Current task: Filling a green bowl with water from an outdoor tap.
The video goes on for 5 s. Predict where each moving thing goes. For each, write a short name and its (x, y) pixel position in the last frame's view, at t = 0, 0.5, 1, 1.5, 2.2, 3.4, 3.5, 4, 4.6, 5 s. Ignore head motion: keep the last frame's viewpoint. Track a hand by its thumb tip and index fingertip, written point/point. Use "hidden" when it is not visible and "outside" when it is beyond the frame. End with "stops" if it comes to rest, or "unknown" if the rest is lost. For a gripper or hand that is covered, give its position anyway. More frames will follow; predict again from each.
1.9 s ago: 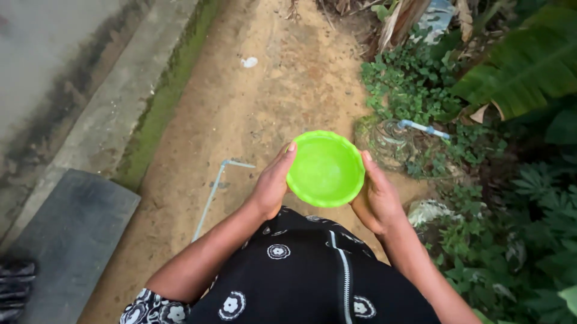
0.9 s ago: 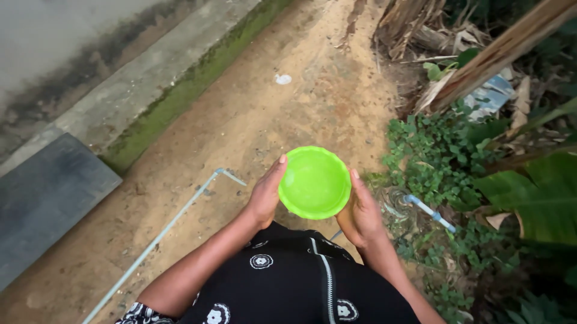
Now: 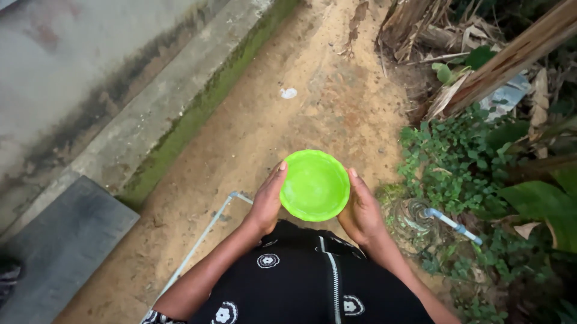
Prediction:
green plastic bowl: (315, 185) (332, 146) (371, 104) (374, 86) (341, 35) outside outside outside outside outside
left hand: (282, 167)/(291, 160) (302, 133)/(307, 131) (342, 91)/(345, 92) (348, 72)/(351, 74) (318, 17)/(325, 24) outside outside outside outside outside
right hand: (352, 171)/(331, 162) (366, 130)/(345, 126) (407, 86)/(383, 83) (389, 109)/(394, 66) (347, 55)/(355, 26) outside outside outside outside outside

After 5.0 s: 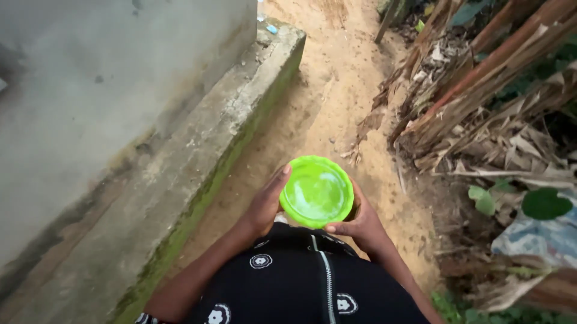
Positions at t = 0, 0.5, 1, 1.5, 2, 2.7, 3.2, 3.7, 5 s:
green plastic bowl: (316, 192) (352, 146) (357, 108) (350, 50) (352, 20) outside outside outside outside
left hand: (288, 169)/(299, 164) (328, 127)/(332, 125) (339, 85)/(344, 90) (335, 25)/(341, 34) outside/(346, 4) outside outside outside outside
right hand: (326, 233)/(340, 174) (365, 181)/(371, 131) (366, 136)/(372, 98) (353, 73)/(368, 47) (359, 43)/(370, 23) (387, 6)/outside outside outside outside

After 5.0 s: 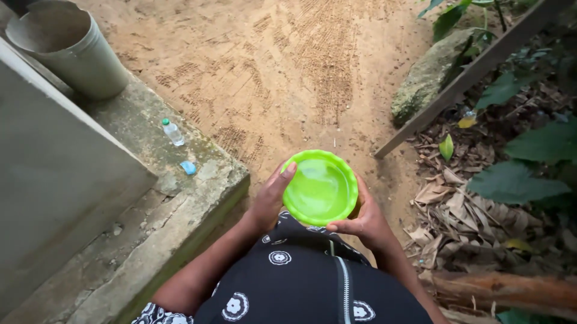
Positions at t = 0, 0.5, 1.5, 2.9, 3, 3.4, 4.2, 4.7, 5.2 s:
green plastic bowl: (319, 187) (333, 116) (339, 10) outside outside outside outside outside outside
left hand: (289, 166)/(301, 154) (316, 96)/(319, 93) outside outside outside outside outside outside outside
right hand: (328, 231)/(343, 170) (339, 150)/(356, 106) (354, 37)/(353, 1) outside outside outside outside outside outside

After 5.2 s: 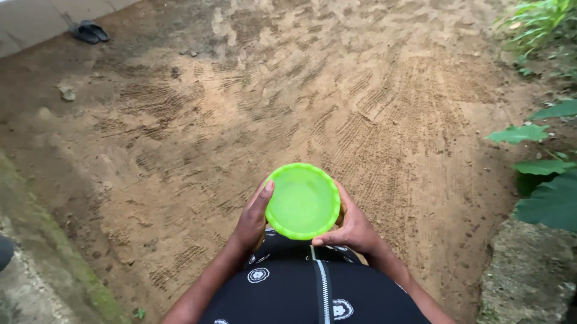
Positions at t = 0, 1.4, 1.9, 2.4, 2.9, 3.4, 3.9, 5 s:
green plastic bowl: (302, 201) (344, 78) (337, 43) (318, 12) outside outside outside outside
left hand: (268, 187)/(278, 170) (321, 62)/(324, 56) (318, 24)/(324, 24) outside outside outside outside outside
right hand: (314, 248)/(324, 177) (358, 108)/(357, 64) (343, 70)/(355, 36) (321, 35)/(336, 6) (335, 10)/outside outside outside outside

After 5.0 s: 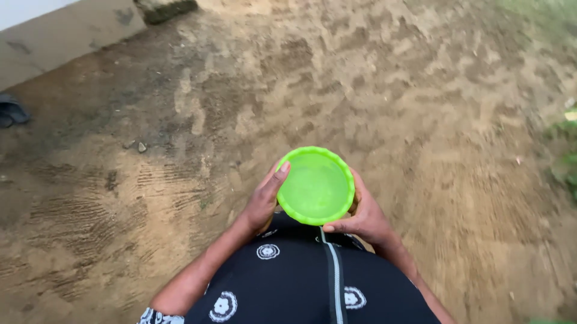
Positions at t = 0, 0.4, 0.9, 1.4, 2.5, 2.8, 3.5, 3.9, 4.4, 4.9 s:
green plastic bowl: (315, 185) (348, 130) (374, 94) (362, 49) outside outside outside outside outside outside
left hand: (284, 167)/(294, 153) (322, 116)/(326, 103) (350, 77)/(353, 69) (340, 29)/(346, 27) outside outside outside outside outside outside
right hand: (325, 232)/(340, 163) (364, 169)/(366, 110) (387, 130)/(387, 79) (370, 80)/(379, 39) outside outside outside outside outside outside

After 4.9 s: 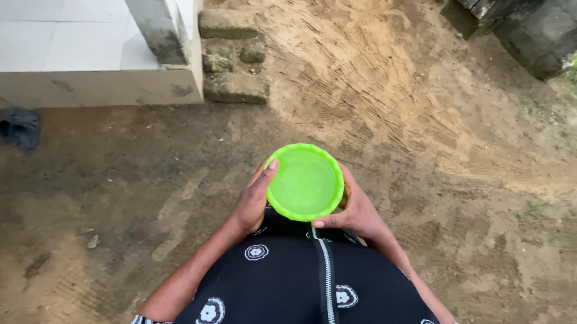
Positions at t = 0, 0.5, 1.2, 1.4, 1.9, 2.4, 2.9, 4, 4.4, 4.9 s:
green plastic bowl: (305, 182) (337, 150) (339, 88) (338, 63) (344, 39) (366, 16) (372, 7) outside outside outside
left hand: (273, 164)/(283, 149) (312, 129)/(321, 121) (313, 76)/(323, 81) (319, 48)/(334, 56) (328, 25)/(341, 36) (351, 2)/(359, 7) outside outside outside outside
right hand: (314, 226)/(327, 157) (342, 191)/(357, 132) (342, 104)/(366, 74) (340, 79)/(363, 54) (350, 49)/(368, 32) (373, 32)/(381, 12) (379, 28)/(386, 2) outside outside outside

